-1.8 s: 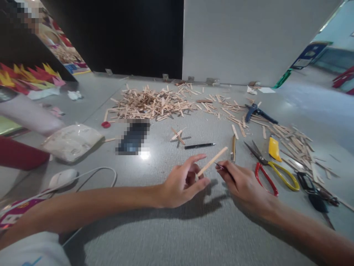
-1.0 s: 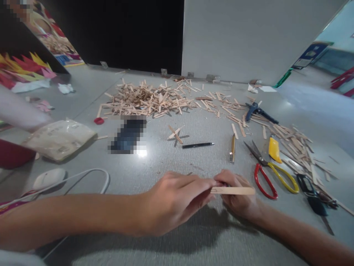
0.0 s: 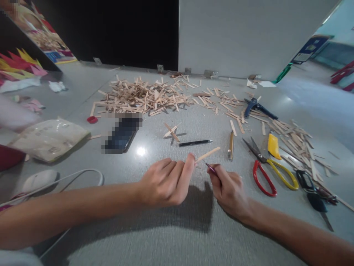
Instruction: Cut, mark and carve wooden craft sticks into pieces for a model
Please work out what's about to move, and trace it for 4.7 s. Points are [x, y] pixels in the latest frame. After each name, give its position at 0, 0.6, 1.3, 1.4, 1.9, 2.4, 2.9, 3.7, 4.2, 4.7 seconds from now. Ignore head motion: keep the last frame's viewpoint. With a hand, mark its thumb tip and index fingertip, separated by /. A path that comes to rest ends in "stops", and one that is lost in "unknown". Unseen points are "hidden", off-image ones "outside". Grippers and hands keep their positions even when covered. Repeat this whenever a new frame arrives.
wooden craft stick: [207, 155] [192, 161] [193, 153] [193, 156] [194, 159] [199, 160] [202, 164] [196, 164] [191, 156] [194, 162]
dark red craft knife: [212, 170] [203, 168] [208, 163] [207, 163] [209, 164] [224, 176] [221, 178] [207, 173] [199, 163] [198, 165]
left hand: [191, 162]/[207, 156] [199, 175]/[199, 163] [201, 161]/[195, 156] [205, 165]/[199, 158] [203, 176]/[202, 160] [206, 178]/[210, 160] [204, 184]/[214, 168] [193, 181]/[200, 164] [194, 173]/[197, 155] [195, 173]/[197, 155]
right hand: [212, 171]/[206, 177] [208, 169]/[202, 176] [211, 167]/[207, 175] [211, 167]/[207, 175] [209, 164]/[203, 166] [242, 186]/[223, 168] [248, 191]/[220, 171] [230, 180]/[215, 177] [215, 163]/[207, 167] [215, 166]/[207, 168]

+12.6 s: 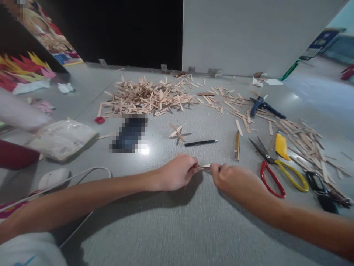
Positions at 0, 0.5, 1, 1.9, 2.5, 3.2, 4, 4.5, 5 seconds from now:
wooden craft stick: [204, 167] [200, 160] [204, 159] [208, 159] [203, 163] [201, 165] [208, 153] [203, 153] [205, 157]
dark red craft knife: [209, 169] [211, 166] [207, 168] [209, 169] [209, 171] [255, 151] [250, 166] [242, 189] [234, 189]
left hand: [198, 168]/[192, 179] [197, 163]/[193, 174] [194, 165]/[193, 174] [196, 166]/[197, 174] [217, 177]/[212, 159] [215, 164]/[205, 159] [209, 160]/[206, 164] [219, 165]/[207, 163] [214, 177]/[209, 165]
right hand: [223, 169]/[216, 175] [211, 169]/[214, 179] [196, 171]/[205, 182] [197, 172]/[208, 181] [207, 172]/[211, 187] [254, 153]/[260, 171] [241, 167]/[225, 157] [236, 196]/[213, 174] [232, 199]/[213, 175]

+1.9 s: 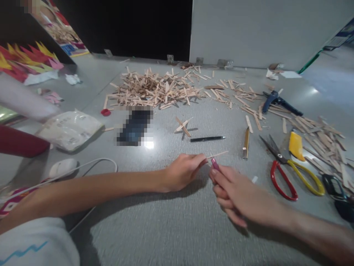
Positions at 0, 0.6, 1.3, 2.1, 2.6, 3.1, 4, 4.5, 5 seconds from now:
wooden craft stick: [215, 156] [210, 159] [207, 161] [216, 149] [212, 149] [214, 153] [207, 159] [207, 157] [210, 156]
dark red craft knife: [216, 166] [216, 168] [267, 149] [262, 165] [254, 190] [244, 189] [236, 188] [231, 183] [221, 185]
left hand: [201, 162]/[202, 170] [225, 175]/[219, 155] [223, 161]/[211, 156] [217, 157]/[213, 160] [231, 164]/[215, 160] [223, 176]/[218, 162] [204, 173]/[208, 154] [201, 176]/[207, 154] unknown
right hand: [203, 168]/[214, 178] [213, 169]/[216, 185] [266, 151]/[271, 170] [253, 165]/[234, 154] [246, 197]/[221, 172] [241, 199]/[221, 173] [235, 186]/[218, 189] [225, 189]/[218, 198] [223, 186]/[213, 190]

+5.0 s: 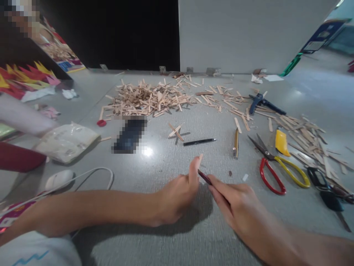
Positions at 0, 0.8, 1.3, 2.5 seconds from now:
dark red craft knife: [211, 185] [217, 164] [216, 170] [214, 166]
right hand: [212, 186]/[204, 191] [220, 167]/[222, 185] [215, 172]/[211, 190] [213, 170]/[216, 181]

